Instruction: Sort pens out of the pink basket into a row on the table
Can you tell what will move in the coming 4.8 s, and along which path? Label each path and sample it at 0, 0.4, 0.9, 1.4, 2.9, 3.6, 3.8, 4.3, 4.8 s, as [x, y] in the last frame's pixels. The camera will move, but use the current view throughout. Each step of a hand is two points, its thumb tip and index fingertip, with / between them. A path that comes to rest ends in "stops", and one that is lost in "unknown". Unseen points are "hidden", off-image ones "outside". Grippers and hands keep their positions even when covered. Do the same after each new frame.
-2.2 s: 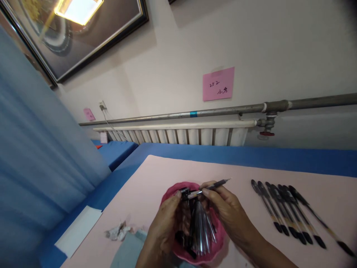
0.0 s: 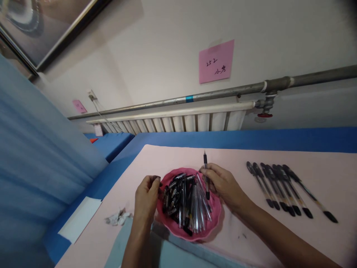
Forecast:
clear pen with black grip: [206, 176] [206, 177] [206, 178] [206, 177] [191, 201] [192, 204] [193, 204] [191, 200] [187, 198]
left hand: [161, 177]/[162, 180] [163, 178]/[163, 182] [163, 179]/[164, 182] [177, 191]/[179, 190] [171, 178]/[172, 180] [173, 179]/[171, 174] [174, 177]/[172, 172] [175, 175]/[180, 178] [172, 173]/[179, 176]
right hand: [201, 169]/[203, 175] [200, 171]/[201, 177] [199, 171]/[200, 177] [199, 171]/[201, 177] [189, 200]/[193, 209] [184, 197]/[188, 209] stops

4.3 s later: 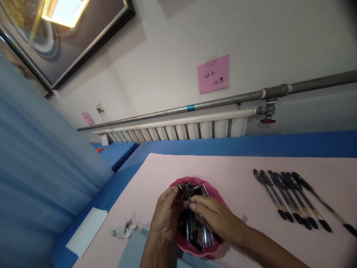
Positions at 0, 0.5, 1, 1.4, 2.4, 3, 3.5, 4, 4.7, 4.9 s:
clear pen with black grip: [197, 211] [193, 209] [193, 210] [195, 211] [205, 197] [203, 198] [202, 199] [192, 214] [195, 209] [194, 207]
clear and black pen cap: hidden hidden hidden hidden hidden hidden [167, 182] [168, 186] [181, 189] [180, 188]
left hand: [180, 185]/[185, 188] [177, 183]/[184, 186] [180, 187]/[182, 190] [183, 189]/[183, 192] [166, 188]/[167, 185] [172, 202]/[174, 199] [168, 186]/[168, 187] [169, 184]/[166, 181] [182, 188]/[180, 185] [184, 190]/[181, 184]
right hand: [189, 204]/[194, 216] [188, 206]/[194, 218] [188, 206]/[194, 219] [188, 207]/[193, 219] [200, 192]/[197, 195] [198, 193]/[194, 194] [198, 195]/[195, 197] [189, 214]/[191, 222] [188, 210]/[190, 212] [190, 209]/[191, 210]

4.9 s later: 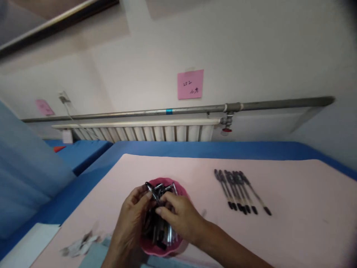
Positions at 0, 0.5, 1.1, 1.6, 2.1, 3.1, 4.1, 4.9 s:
clear pen with black grip: [163, 206] [273, 188] [266, 194] [259, 200] stops
clear and black pen cap: [151, 189] [261, 175] hidden hidden hidden hidden hidden hidden
clear pen barrel: hidden hidden hidden hidden [171, 206] [167, 204] [164, 200] [172, 197]
thin black ink refill: hidden hidden hidden hidden hidden [136, 188] [154, 186] hidden
left hand: [155, 191]/[153, 185] [155, 195]/[154, 188] [149, 189]/[150, 187] [159, 200]/[161, 200] [163, 203]/[163, 202] [136, 183]/[134, 186] [145, 184]/[149, 186] [161, 230]/[160, 235]
right hand: [159, 209]/[160, 210] [268, 187]/[266, 193] [236, 188]/[232, 190] [178, 179]/[176, 184] [178, 203]/[172, 198] [166, 205]/[163, 208] [165, 202]/[161, 203] [169, 193]/[167, 191]

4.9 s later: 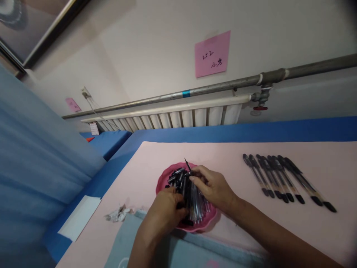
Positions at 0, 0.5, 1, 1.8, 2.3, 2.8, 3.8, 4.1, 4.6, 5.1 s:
clear pen barrel: [195, 181] [193, 180] [194, 176] [198, 171] [198, 169] [197, 168] [198, 167] [200, 171] stops
left hand: [186, 210]/[185, 214] [189, 215]/[188, 214] [183, 196]/[185, 196] [186, 194]/[187, 190] [187, 191]/[181, 186] [183, 181]/[183, 189] [182, 179]/[185, 190] [186, 194]/[186, 198] [183, 220]/[194, 224] [184, 200]/[185, 201]
right hand: [192, 177]/[190, 175] [192, 178]/[190, 176] [192, 174]/[192, 175] [197, 166]/[198, 170] [195, 165]/[198, 169] [196, 164]/[198, 169] [195, 164]/[198, 168] [197, 163]/[200, 169] [196, 164]/[201, 169] [195, 166]/[199, 170]

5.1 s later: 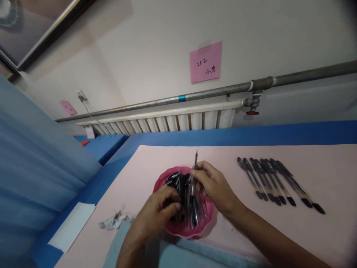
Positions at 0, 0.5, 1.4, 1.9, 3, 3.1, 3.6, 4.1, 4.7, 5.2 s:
clear pen barrel: [194, 177] [187, 210] [185, 205] [190, 186] [195, 184] [194, 184] [194, 184] [193, 183] [182, 186] [183, 191]
black rubber pen grip: hidden [157, 178] [175, 185] [189, 170] [193, 166] [192, 166] [192, 166] [188, 168] [171, 181] [171, 185]
left hand: [181, 206]/[182, 206] [159, 178]/[158, 173] [173, 182]/[171, 182] [164, 177]/[165, 176] [173, 192]/[177, 190] [174, 192]/[177, 189] [172, 193]/[175, 193] [170, 180]/[171, 181] [160, 176]/[159, 175] [163, 182]/[164, 180]
right hand: [191, 170]/[195, 175] [177, 201]/[181, 203] [177, 195]/[181, 194] [186, 176]/[187, 178] [191, 174]/[190, 174] [191, 174]/[190, 174] [190, 175]/[190, 175] [189, 176]/[185, 173] [181, 187]/[173, 182] [181, 189]/[175, 187]

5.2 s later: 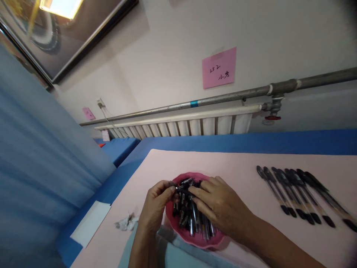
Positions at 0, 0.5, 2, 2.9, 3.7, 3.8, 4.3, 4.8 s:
clear pen barrel: [197, 198] [194, 203] [197, 200] [198, 201] [203, 194] [203, 194] [203, 194] [222, 233]
black rubber pen grip: [184, 191] [182, 194] [187, 193] [187, 193] [193, 180] [194, 179] [193, 180] [207, 224]
left hand: [176, 187]/[177, 185] [174, 186]/[172, 180] [180, 181]/[180, 185] [184, 184]/[183, 184] [177, 186]/[177, 188] [184, 196]/[182, 198] [187, 210]/[188, 208] [178, 194]/[175, 193]
right hand: [195, 196]/[188, 193] [191, 198]/[181, 198] [192, 194]/[188, 200] [191, 195]/[188, 202] [199, 184]/[197, 192] [199, 184]/[199, 193] [198, 183]/[199, 194] [215, 232]/[214, 243]

